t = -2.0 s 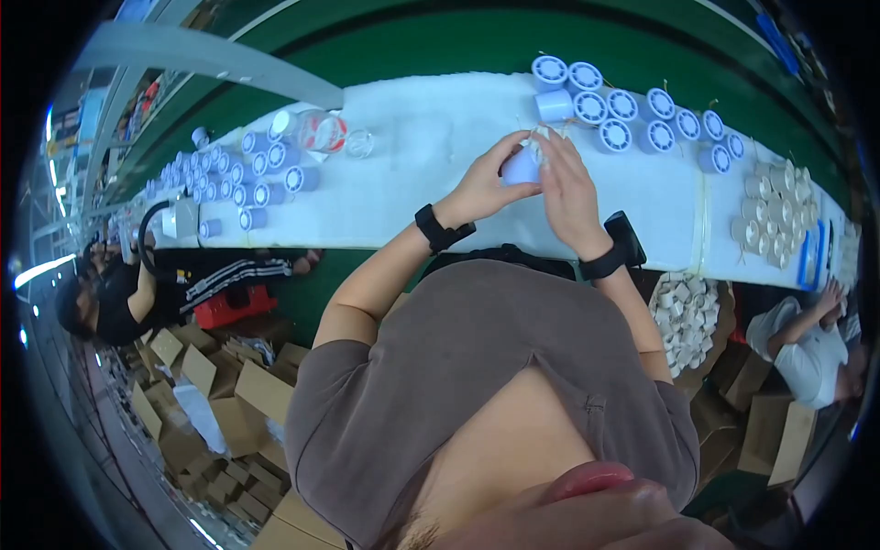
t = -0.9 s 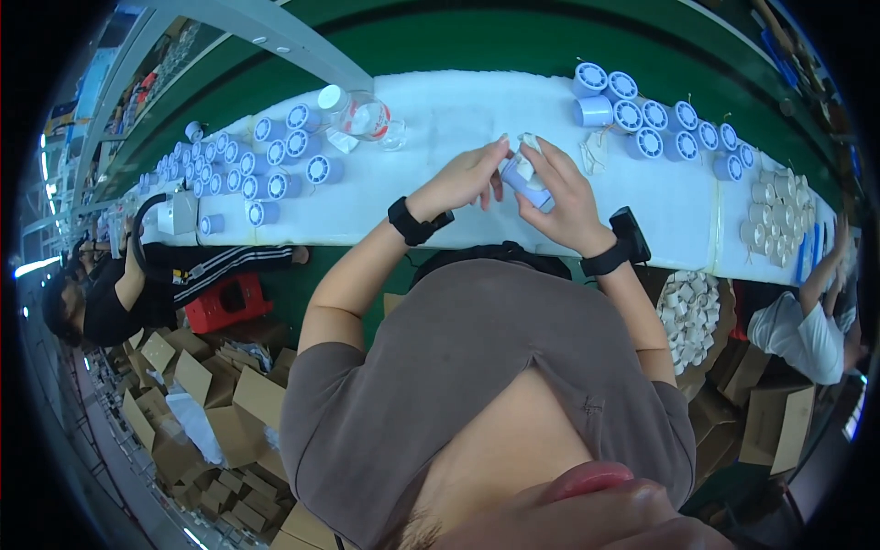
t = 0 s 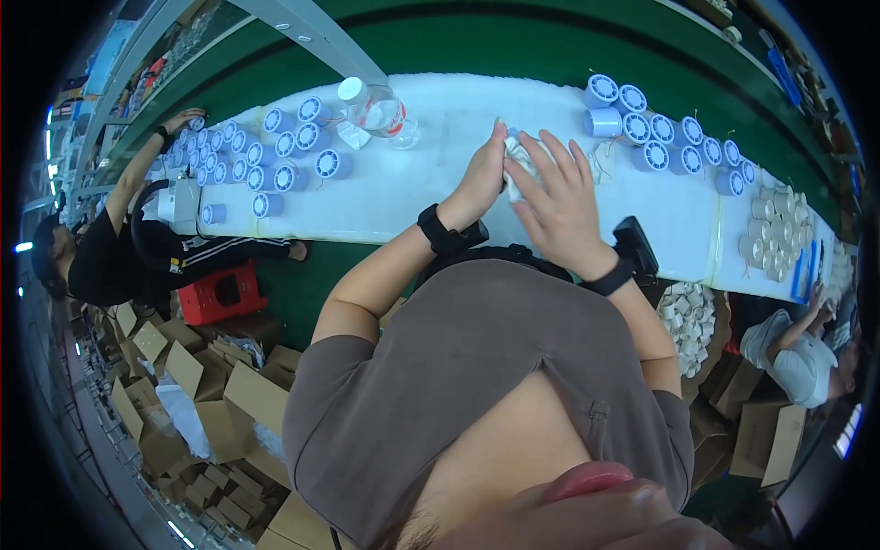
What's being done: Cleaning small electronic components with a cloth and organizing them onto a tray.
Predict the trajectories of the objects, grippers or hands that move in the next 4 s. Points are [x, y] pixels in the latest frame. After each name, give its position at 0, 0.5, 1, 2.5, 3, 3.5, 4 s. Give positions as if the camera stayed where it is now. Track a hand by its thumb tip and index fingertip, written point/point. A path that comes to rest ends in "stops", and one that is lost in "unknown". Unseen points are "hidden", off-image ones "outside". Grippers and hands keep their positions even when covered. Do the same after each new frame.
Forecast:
white cleaning cloth: [518, 165] [604, 155] [580, 180] [527, 140] [596, 186] [574, 160] [476, 166]
pale blue cylindrical component: [513, 148] [526, 137] [552, 174] [294, 148] [251, 125] [252, 125] [251, 135]
left hand: [497, 130]/[525, 155] [491, 97]/[521, 132] [529, 139]/[550, 149] [294, 147]/[270, 136] [260, 121]/[243, 116] [261, 118]/[244, 122] [453, 170]/[469, 172]
right hand: [546, 170]/[545, 148] [621, 154]/[587, 139] [571, 183]/[555, 172] [548, 111]/[501, 137] [613, 179]/[585, 163] [592, 159]/[559, 146] [511, 130]/[455, 132]

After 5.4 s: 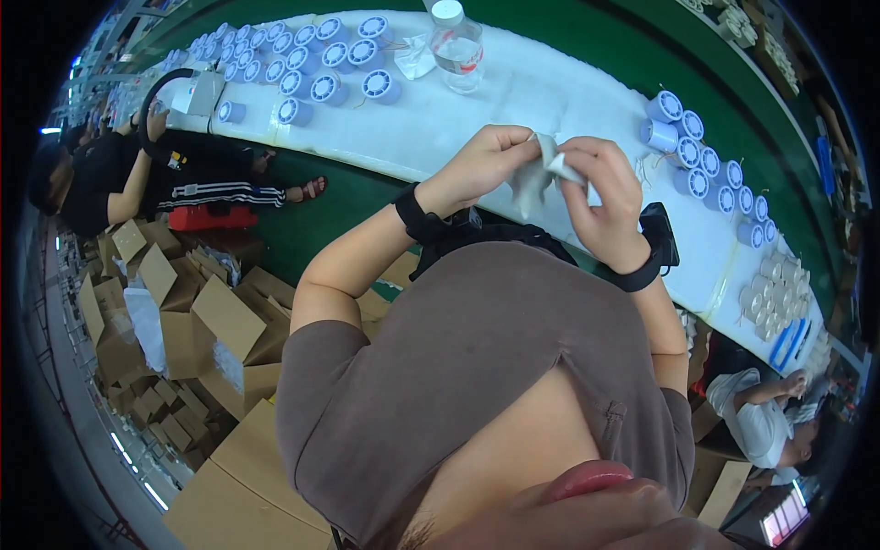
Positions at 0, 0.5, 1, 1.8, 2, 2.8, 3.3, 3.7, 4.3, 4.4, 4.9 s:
white cleaning cloth: [540, 170] [511, 155] [393, 145] [454, 113] [471, 110] [428, 129] [517, 133] [657, 182] [693, 220] [699, 189] hidden
clear plastic bottle with white cap: [457, 48] [457, 48] [457, 47] [523, 89] [547, 92] [491, 13] [464, 25] stops
pale blue cylindrical component: [665, 106] [665, 106] [665, 106] [665, 106] [665, 106] [665, 106] [665, 106] [665, 106] [650, 87] [655, 110] [643, 154]
left hand: [538, 141]/[548, 157] [496, 116]/[519, 126] [367, 137]/[385, 129] [437, 96]/[459, 97] [455, 92]/[477, 95] [404, 115]/[429, 111] [501, 109]/[515, 121] [624, 132]/[623, 110] [656, 90]/[645, 74] [652, 86]/[639, 84] [640, 127]/[626, 124]
right hand: [566, 181]/[566, 162] [574, 164]/[564, 146] [451, 83]/[475, 35] [579, 108]/[545, 69] [601, 115]/[569, 72] [472, 48]/[507, 18] [540, 118]/[521, 114] [676, 193]/[672, 183] [703, 228]/[703, 220] [695, 203]/[696, 191] [645, 148]/[628, 137]

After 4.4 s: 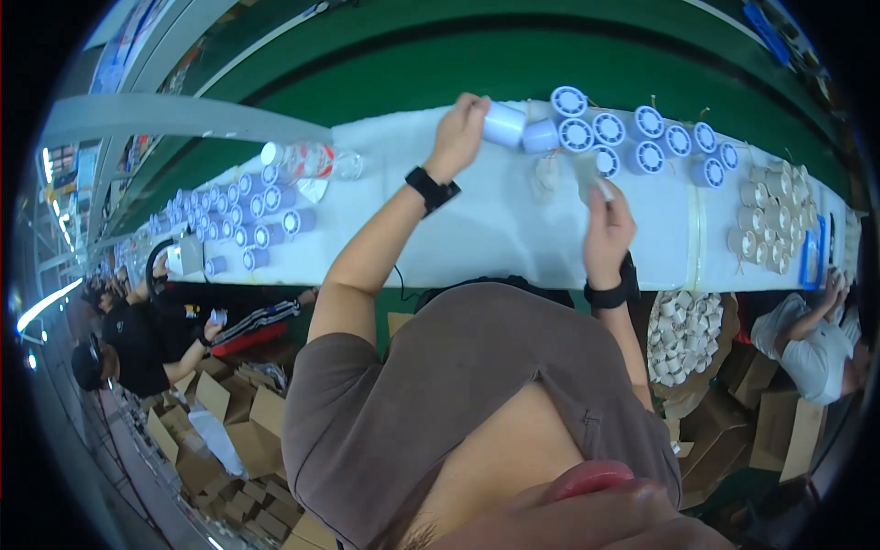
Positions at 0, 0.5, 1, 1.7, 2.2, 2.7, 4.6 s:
white cleaning cloth: [590, 177] hidden hidden [481, 257] [513, 206] [411, 229] [488, 218]
pale blue cylindrical component: [502, 124] [478, 199] [463, 192] [444, 235] [424, 200] [405, 209] [488, 199]
left hand: [486, 101]/[482, 103] [460, 175]/[462, 170] [442, 163]/[466, 183] [429, 242]/[440, 195] [448, 222]/[427, 168] [433, 225]/[399, 189] [500, 216]/[478, 179]
right hand: [592, 196]/[588, 182] [494, 180]/[482, 174] [474, 214]/[464, 171] [481, 233]/[457, 229] [514, 214]/[506, 187] [428, 240]/[410, 208] [506, 232]/[482, 209]

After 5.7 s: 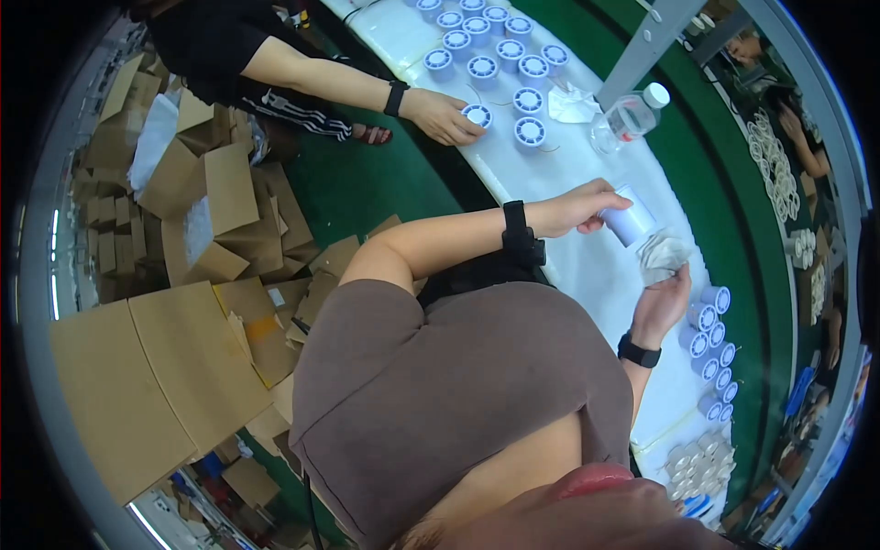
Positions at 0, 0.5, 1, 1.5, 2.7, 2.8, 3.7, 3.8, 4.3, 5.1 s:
white cleaning cloth: [663, 256] [654, 257] [637, 237] [620, 220] [647, 287] [644, 279] [641, 279] [631, 256] [619, 210] [599, 227]
pale blue cylindrical component: [627, 217] [630, 249] [621, 237] [610, 217] [413, 48] [405, 42] [415, 43] stops
pale blue cylindrical component: [476, 118] [476, 118] [476, 118] [476, 118] [476, 118] [476, 118] [476, 118] [476, 118] [510, 139] [617, 218]
left hand: [626, 199]/[622, 205] [638, 223]/[634, 222] [631, 218]/[620, 212] [615, 215]/[621, 179] [424, 43]/[405, 36] [408, 33]/[391, 35] [430, 66]/[413, 57] [475, 118]/[462, 93] [487, 104]/[507, 134] [609, 207]/[612, 188]
right hand: [668, 261]/[655, 236] [643, 268]/[650, 237] [640, 246]/[644, 226] [651, 235]/[645, 211] [672, 285]/[656, 267] [670, 276]/[652, 256] [665, 287]/[650, 256] [660, 264]/[643, 238] [649, 217]/[629, 193] [654, 216]/[619, 202]

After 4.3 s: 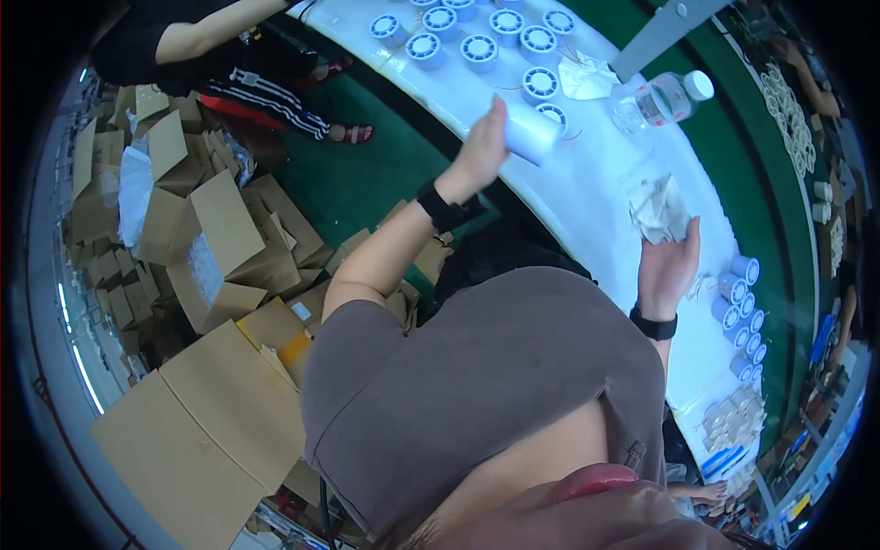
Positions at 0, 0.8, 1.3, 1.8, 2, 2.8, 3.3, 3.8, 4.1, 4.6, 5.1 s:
white cleaning cloth: [659, 209] [641, 234] [629, 252] [676, 207] [681, 222] [673, 205] [641, 200] [682, 265] [701, 319] [687, 382] [733, 356]
pale blue cylindrical component: [529, 135] [663, 225] [660, 212] [651, 202] [665, 210] [658, 211] [587, 153] [474, 85] stops
left hand: [498, 99]/[524, 127] [656, 223]/[654, 192] [659, 190]/[661, 175] [654, 151]/[655, 208] [668, 173]/[650, 193] [645, 240]/[688, 169] [602, 181]/[587, 103] [488, 82]/[439, 60] [664, 217]/[666, 175] [740, 269]/[758, 261] [744, 249]/[736, 235]
right hand: [692, 218]/[668, 188] [697, 219]/[659, 202] [681, 218]/[642, 199] [698, 241]/[713, 207] [679, 239]/[679, 214] [681, 219]/[691, 204] [662, 200]/[664, 197] [698, 267]/[696, 272] [718, 316]/[718, 305] [699, 385]/[699, 369] [744, 363]/[744, 344]

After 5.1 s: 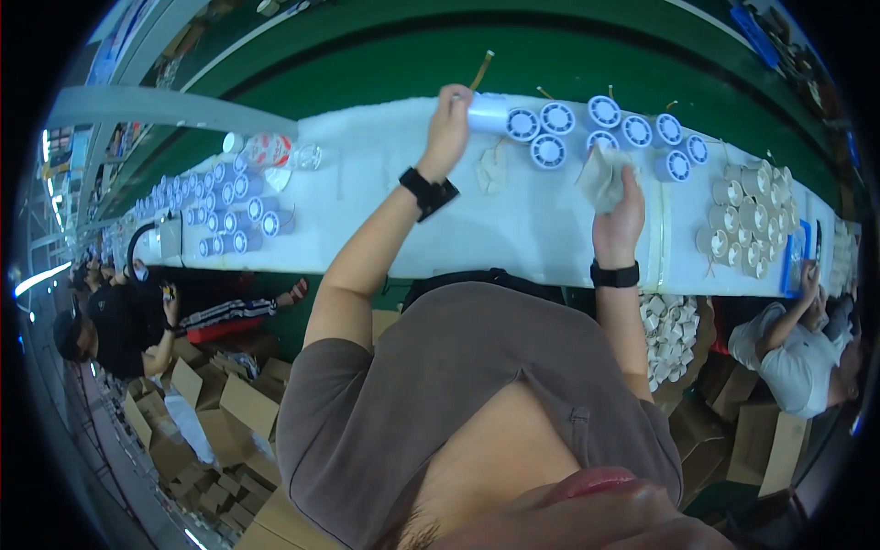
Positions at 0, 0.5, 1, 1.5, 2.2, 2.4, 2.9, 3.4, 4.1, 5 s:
white cleaning cloth: [604, 179] [530, 177] [519, 160] [528, 209] [540, 225] [559, 189] [494, 200] [497, 205] [566, 201] [596, 218]
pale blue cylindrical component: [485, 113] [506, 194] [501, 176] [505, 184] [497, 201] [488, 187] [485, 217] [467, 213] [280, 194] [287, 182]
left hand: [467, 95]/[462, 95] [489, 178]/[491, 163] [479, 146]/[511, 166] [471, 169]/[488, 144] [521, 220]/[505, 161] [507, 205]/[496, 145] [499, 220]/[495, 159] [477, 217]/[480, 163] [300, 188]/[267, 192] [519, 140]/[512, 101]
right hand: [623, 169]/[608, 151] [544, 148]/[518, 156] [566, 157]/[540, 135] [520, 187]/[505, 176] [548, 201]/[528, 191] [569, 188]/[557, 175] [502, 214]/[500, 213] [495, 188]/[499, 188] [575, 188]/[568, 184] [613, 210]/[608, 203]

